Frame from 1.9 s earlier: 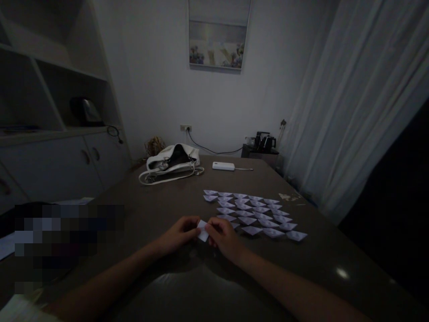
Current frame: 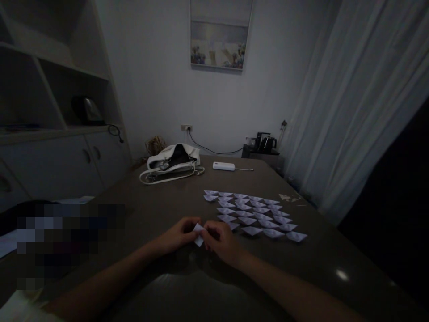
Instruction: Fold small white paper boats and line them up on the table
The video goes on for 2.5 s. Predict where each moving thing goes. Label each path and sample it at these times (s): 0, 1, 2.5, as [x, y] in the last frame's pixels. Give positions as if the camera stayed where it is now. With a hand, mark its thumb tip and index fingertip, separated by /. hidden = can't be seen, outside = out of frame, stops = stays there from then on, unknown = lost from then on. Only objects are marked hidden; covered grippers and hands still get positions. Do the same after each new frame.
small folded white paper: [199, 234] [203, 229] [205, 226]
left hand: [201, 233]/[201, 226] [203, 230]/[203, 231] [203, 222]/[199, 231]
right hand: [200, 231]/[205, 243] [204, 224]/[208, 237] [209, 220]/[211, 229]

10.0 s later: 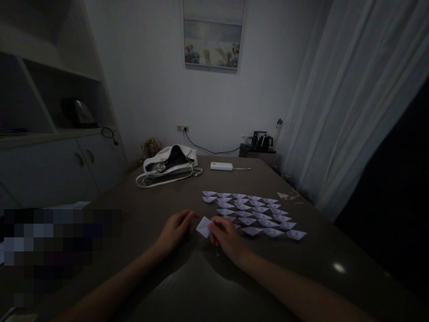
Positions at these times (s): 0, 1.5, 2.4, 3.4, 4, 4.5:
left hand: [197, 212]/[199, 220] [202, 221]/[196, 233] [202, 221]/[196, 233] [204, 229]/[203, 218] [204, 229]/[205, 218] [204, 227]/[206, 221]

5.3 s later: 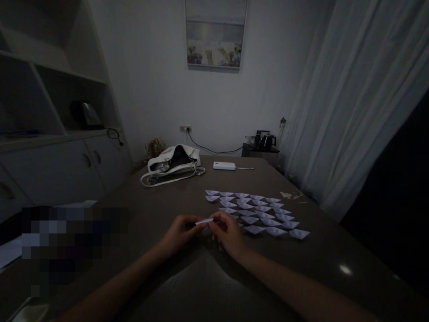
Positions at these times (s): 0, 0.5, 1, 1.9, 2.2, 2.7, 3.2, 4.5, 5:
small folded white paper: [204, 222] [207, 222] [207, 222] [209, 224] [208, 224] [208, 225] [208, 226] [206, 233] [205, 232]
left hand: [208, 223]/[209, 228] [206, 222]/[206, 231] [206, 224]/[205, 233] [208, 224]/[209, 233] [208, 225]/[209, 235] [208, 225]/[208, 236] [209, 225]/[207, 238] stops
right hand: [209, 222]/[210, 223] [210, 221]/[211, 222] [210, 220]/[212, 222] [209, 222]/[211, 224] [209, 222]/[209, 224] [210, 220]/[209, 225] [210, 221]/[210, 226] [208, 224]/[212, 241] [208, 224]/[212, 241]

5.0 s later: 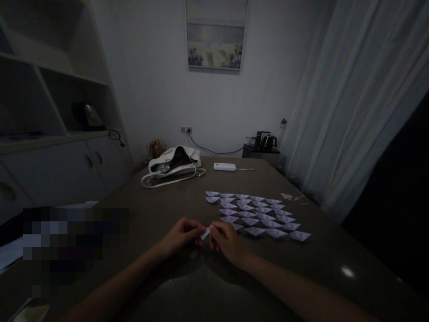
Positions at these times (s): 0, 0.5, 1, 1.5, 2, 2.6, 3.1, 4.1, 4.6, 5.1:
left hand: [208, 229]/[206, 240] [207, 230]/[206, 240] [207, 227]/[204, 237] [204, 223]/[200, 231] [206, 224]/[202, 231] [208, 231]/[205, 238] [207, 226]/[205, 231] stops

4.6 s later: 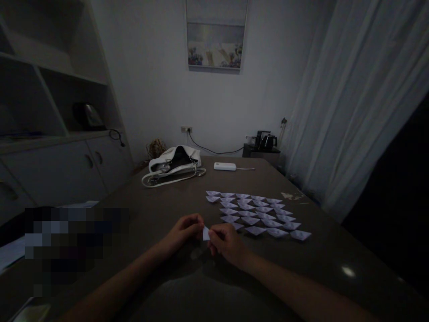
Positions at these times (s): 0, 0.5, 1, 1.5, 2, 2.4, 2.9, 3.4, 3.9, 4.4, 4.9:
small folded white paper: [206, 233] [206, 234] [206, 235] [205, 238] [204, 225] [205, 226] [204, 229] [204, 225] [205, 226] [206, 220] [207, 221]
right hand: [207, 231]/[209, 248] [206, 232]/[209, 249] [207, 232]/[210, 249] [206, 234]/[209, 252] [210, 221]/[207, 234] [211, 222]/[209, 235] [210, 224]/[211, 238] [211, 222]/[210, 235] [210, 223]/[211, 235] [212, 220]/[210, 230] [211, 222]/[213, 234]

